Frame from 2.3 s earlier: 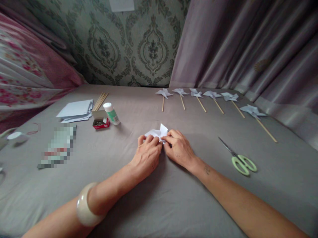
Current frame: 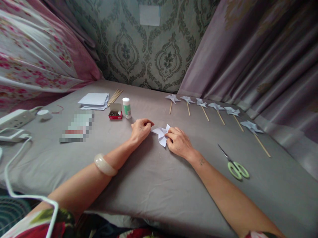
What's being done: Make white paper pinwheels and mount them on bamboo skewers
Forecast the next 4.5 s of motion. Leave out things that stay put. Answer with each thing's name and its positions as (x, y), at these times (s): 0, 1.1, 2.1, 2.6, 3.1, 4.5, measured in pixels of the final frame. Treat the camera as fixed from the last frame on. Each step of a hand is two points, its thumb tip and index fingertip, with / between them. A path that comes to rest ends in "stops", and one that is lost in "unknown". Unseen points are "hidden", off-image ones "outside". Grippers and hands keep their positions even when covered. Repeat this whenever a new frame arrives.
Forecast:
left hand: (149, 125)/(154, 126) (148, 125)/(154, 126) (114, 103)/(122, 102) (108, 103)/(109, 101) unknown
right hand: (169, 138)/(164, 139) (170, 139)/(164, 138) (173, 133)/(168, 132) (179, 126)/(178, 133) (178, 128)/(176, 134) (175, 129)/(174, 136)

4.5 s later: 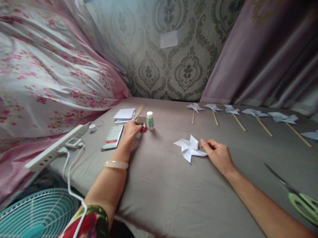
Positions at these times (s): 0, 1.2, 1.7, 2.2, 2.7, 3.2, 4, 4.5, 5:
white paper pinwheel: (190, 148) (190, 148) (190, 148) (190, 148) (190, 148) (190, 148) (193, 147) (193, 146) (194, 141)
small metal thumbtack: hidden hidden hidden (184, 130) (191, 144) (197, 144) hidden hidden (197, 140)
left hand: (141, 126)/(142, 128) (141, 121)/(140, 123) (136, 113)/(135, 116) (184, 126)/(182, 131) (195, 139)/(192, 144) (190, 136)/(190, 144) (186, 149)/(183, 148) (183, 146)/(185, 147) (188, 140)/(185, 137)
right hand: (201, 140)/(200, 149) (201, 141)/(200, 148) (201, 141)/(200, 148) (201, 143)/(199, 144) (195, 149)/(191, 146) (200, 144)/(196, 145) (203, 139)/(200, 139) (200, 141)/(198, 141) (199, 142)/(197, 142)

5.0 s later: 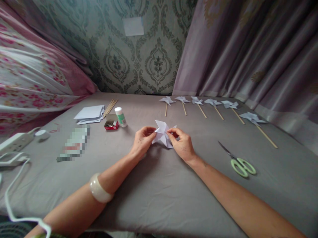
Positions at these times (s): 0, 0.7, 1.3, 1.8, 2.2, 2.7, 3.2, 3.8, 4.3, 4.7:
left hand: (158, 133)/(156, 131) (153, 126)/(156, 129) (161, 135)/(160, 131) (159, 134)/(159, 130) (160, 134)/(159, 130) (161, 134)/(159, 131) (160, 135)/(159, 131) (160, 135)/(160, 131) (163, 137)/(161, 132) (163, 137)/(161, 133)

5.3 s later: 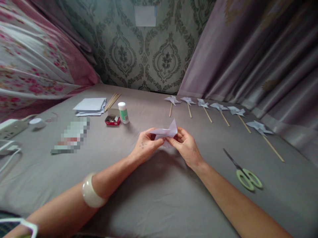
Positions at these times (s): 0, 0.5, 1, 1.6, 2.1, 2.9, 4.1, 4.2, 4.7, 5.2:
white paper pinwheel: (166, 134) (167, 136) (167, 136) stops
right hand: (167, 137)/(171, 130) (167, 138)/(166, 136) (167, 139)/(166, 136) (167, 140)/(166, 138) (166, 139)/(165, 138) (165, 140)/(166, 140) (168, 136)/(166, 135) stops

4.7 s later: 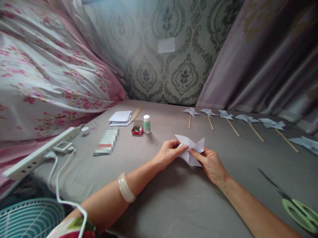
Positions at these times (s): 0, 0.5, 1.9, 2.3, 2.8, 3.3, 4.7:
white paper pinwheel: (189, 149) (190, 149) (188, 140) (193, 145) (196, 147) (195, 146) (198, 146)
left hand: (190, 147)/(190, 147) (191, 148)/(189, 149) (187, 142)/(186, 140) (188, 148)/(191, 144) (191, 151)/(194, 148) (194, 147)/(193, 147) (177, 128)/(180, 135)
right hand: (189, 150)/(187, 147) (192, 149)/(189, 147) (201, 143)/(205, 144) (195, 146)/(198, 136) (199, 149)/(196, 148) (196, 150)/(192, 146) (201, 148)/(199, 146)

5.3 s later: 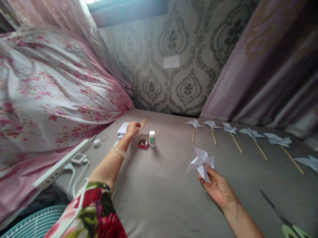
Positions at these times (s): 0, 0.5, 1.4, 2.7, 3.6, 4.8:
white paper pinwheel: (202, 164) (201, 166) (200, 162) (216, 144) (229, 146) (240, 152)
bamboo skewer: hidden hidden (145, 112) (199, 157) (200, 161) (219, 160)
left hand: (140, 128)/(142, 128) (143, 127)/(144, 126) (148, 114)/(145, 114) (204, 146)/(204, 141) (208, 144)/(202, 144) (230, 152)/(230, 149)
right hand: (205, 167)/(206, 167) (206, 166)/(206, 165) (205, 163)/(204, 162) (216, 142)/(216, 142) (228, 143)/(227, 146) (236, 145)/(233, 151)

